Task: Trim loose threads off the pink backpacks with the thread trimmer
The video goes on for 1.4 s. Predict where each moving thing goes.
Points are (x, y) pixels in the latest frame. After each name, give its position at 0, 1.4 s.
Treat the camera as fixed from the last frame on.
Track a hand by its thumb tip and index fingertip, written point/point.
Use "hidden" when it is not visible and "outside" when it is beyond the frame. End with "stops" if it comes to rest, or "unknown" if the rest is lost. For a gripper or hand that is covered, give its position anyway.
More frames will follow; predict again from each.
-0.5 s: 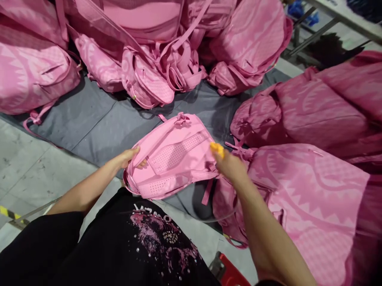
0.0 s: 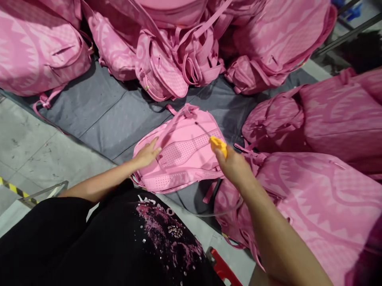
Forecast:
pink backpack: (179, 151) (191, 155)
yellow air blow gun: (218, 145) (189, 222)
left hand: (161, 149)/(159, 143) (158, 150)/(159, 153)
right hand: (204, 156)/(208, 157) (186, 228)/(187, 231)

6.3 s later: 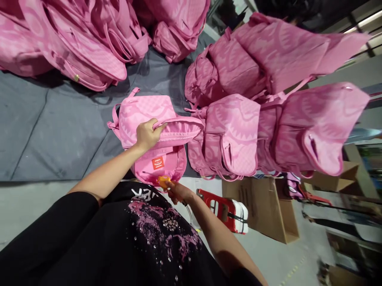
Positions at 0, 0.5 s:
pink backpack: (154, 139) (167, 136)
yellow air blow gun: (165, 183) (163, 164)
left hand: (165, 123)/(155, 132) (175, 122)/(160, 130)
right hand: (166, 180)/(169, 189) (168, 160)/(164, 172)

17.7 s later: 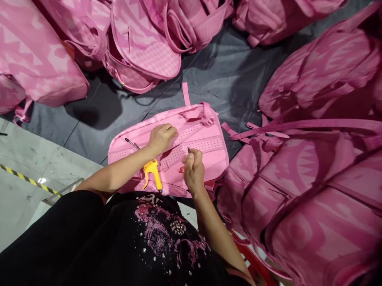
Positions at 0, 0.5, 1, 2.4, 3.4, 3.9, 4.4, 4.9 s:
black thread trimmer: (189, 152) (189, 137) (184, 138) (197, 138) (192, 139) (186, 135) (185, 134) (210, 141)
left hand: (176, 133)/(175, 135) (178, 132)/(177, 134) (177, 131)/(177, 135) (133, 111)/(134, 119) (182, 125)/(178, 130) (181, 124)/(176, 129) (183, 126)/(179, 131) (172, 117)/(164, 115)
right hand: (191, 154)/(187, 149) (190, 142)/(190, 132) (181, 139)/(183, 134) (193, 138)/(196, 134) (188, 138)/(190, 133) (183, 136)/(185, 131) (184, 134)/(185, 129) (206, 146)/(211, 136)

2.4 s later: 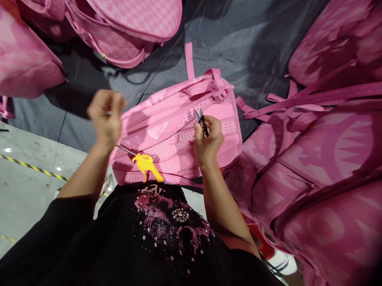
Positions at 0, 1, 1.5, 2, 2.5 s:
black thread trimmer: (202, 123) (196, 124) (188, 120) (187, 119) (219, 126)
left hand: (116, 97)/(121, 107) (183, 109)/(179, 115) (182, 107)/(176, 114) (183, 110)/(179, 116) (169, 100)/(158, 97)
right hand: (197, 123)/(200, 118) (191, 124)/(194, 117) (185, 122)/(187, 115) (185, 119)/(187, 113) (214, 133)/(220, 118)

